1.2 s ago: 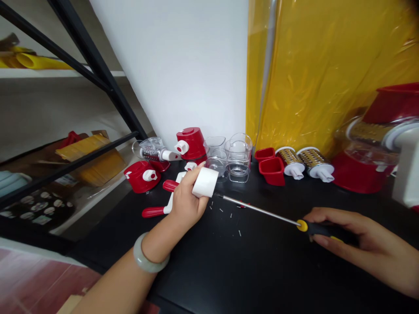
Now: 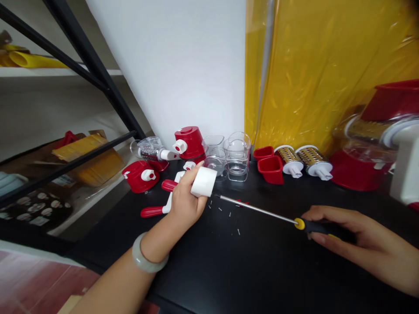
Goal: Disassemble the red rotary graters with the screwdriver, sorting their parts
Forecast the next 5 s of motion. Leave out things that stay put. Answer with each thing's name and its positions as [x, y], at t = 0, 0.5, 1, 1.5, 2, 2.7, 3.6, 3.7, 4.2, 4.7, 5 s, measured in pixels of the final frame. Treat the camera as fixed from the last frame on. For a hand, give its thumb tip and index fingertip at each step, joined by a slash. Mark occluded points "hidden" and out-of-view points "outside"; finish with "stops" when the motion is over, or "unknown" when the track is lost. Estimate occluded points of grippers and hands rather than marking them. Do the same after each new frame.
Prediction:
black and yellow screwdriver: [293, 222] [291, 216] [290, 221] [290, 225] [289, 227] [295, 226] [292, 223] [292, 224] [292, 215] [291, 203] [287, 210]
white crank handle with red grip: [198, 182] [194, 179] [192, 178] [196, 179] [197, 180] [202, 180] [210, 186] [210, 186] [207, 178] [202, 181] [206, 211]
left hand: [202, 190]/[202, 164] [199, 187]/[196, 162] [199, 185]/[192, 160] [199, 187]/[197, 162] [200, 188]/[199, 163] [203, 187]/[203, 163] [220, 196]/[218, 182] [222, 197]/[219, 181] [217, 188]/[212, 172] [205, 197]/[212, 184] [222, 221]/[210, 198]
right hand: [312, 235]/[302, 220] [305, 234]/[298, 213] unknown

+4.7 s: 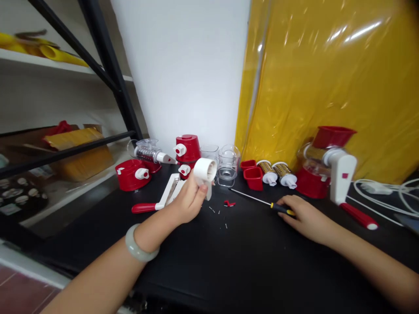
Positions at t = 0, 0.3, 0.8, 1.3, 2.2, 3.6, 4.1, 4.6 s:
black and yellow screwdriver: [268, 204] [265, 207] [270, 209] [280, 214] hidden hidden hidden hidden
white crank handle with red grip: [204, 174] [207, 195] [206, 199] [217, 206] [153, 154] [195, 208] [196, 218] [195, 221]
white crank cover plate: hidden hidden hidden hidden [206, 206] [179, 189] stops
small red plastic latch: hidden hidden hidden hidden [138, 145] [208, 195] hidden hidden
left hand: [206, 186]/[210, 179] [219, 204]/[212, 183] [214, 203]/[211, 185] [215, 206]/[222, 191] [143, 141]/[148, 141] [204, 168]/[219, 184] unknown
right hand: [280, 212]/[276, 209] [276, 205]/[271, 200] [215, 191]/[223, 200] [226, 198]/[233, 207] [207, 200]/[219, 208] [212, 191]/[210, 190] [209, 204]/[218, 204] [210, 206]/[218, 209]

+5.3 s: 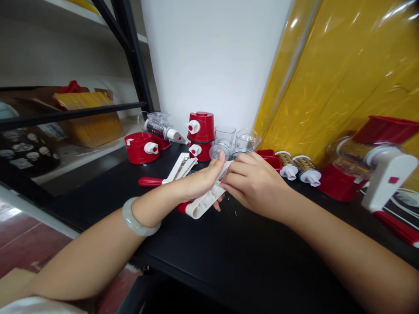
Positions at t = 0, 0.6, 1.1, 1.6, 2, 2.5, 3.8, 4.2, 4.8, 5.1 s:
white crank handle with red grip: [207, 200] [208, 199] [207, 200] [205, 202] [204, 204] [204, 203] [208, 190] [209, 187] [209, 182] [209, 182]
left hand: [228, 153]/[229, 180] [228, 153]/[231, 181] [228, 153]/[226, 186] [229, 156]/[225, 191] [232, 158]/[224, 200] [229, 155]/[227, 191] [222, 146]/[229, 177] unknown
right hand: [222, 184]/[226, 184] [222, 183]/[227, 181] [223, 183]/[225, 181] [225, 184]/[228, 187] [227, 188]/[227, 191] [224, 186]/[228, 190] [223, 183]/[222, 180] [237, 170]/[236, 171] [241, 180]/[245, 183] [241, 166]/[247, 168]

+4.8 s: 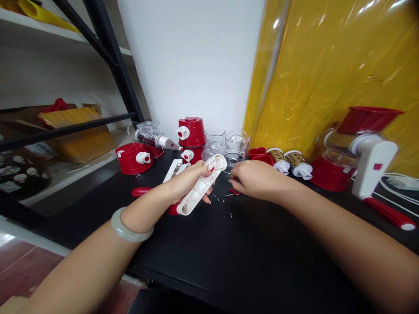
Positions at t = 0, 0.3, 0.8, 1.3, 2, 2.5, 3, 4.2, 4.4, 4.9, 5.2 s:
white crank handle with red grip: [201, 187] [201, 187] [198, 197] [200, 197] [202, 197] [207, 190] [207, 186] [152, 176] [153, 176] [156, 178] [161, 175]
small red plastic latch: [211, 170] [212, 172] [211, 183] [214, 185] [215, 185] [216, 181] [220, 204] stops
left hand: [214, 173]/[210, 170] [216, 175]/[213, 172] [220, 168]/[221, 183] unknown
right hand: [234, 182]/[238, 184] [230, 168]/[237, 170] [217, 183]/[219, 181] [215, 181]/[225, 184] [218, 186]/[220, 183] [235, 155]/[232, 156] [235, 179]/[232, 181] [218, 200]/[218, 198] stops

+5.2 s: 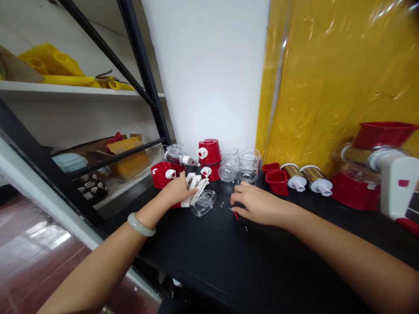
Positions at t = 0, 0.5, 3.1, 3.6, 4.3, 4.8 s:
red food pusher: [384, 135] [384, 135] hidden [309, 136] [275, 165] [275, 166]
left hand: [196, 188]/[185, 173] [191, 190]/[185, 171] [220, 129]/[213, 125] [229, 134]/[222, 127] stops

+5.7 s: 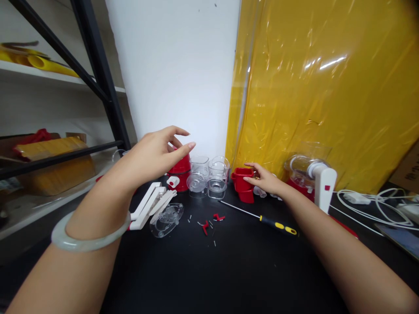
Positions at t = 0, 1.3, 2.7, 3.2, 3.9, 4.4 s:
red rotary grater with crank: [308, 178] [308, 178] [308, 180] [309, 177] [373, 163] hidden
left hand: [195, 146]/[189, 138] [195, 146]/[188, 138] [198, 147]/[191, 140] [198, 147]/[190, 140] [230, 168]/[227, 150] outside/[277, 183]
right hand: [243, 179]/[243, 167] [243, 178]/[242, 171] [300, 159]/[324, 146] [305, 156]/[327, 147] [351, 135]/[407, 132] [285, 181]/[327, 178]

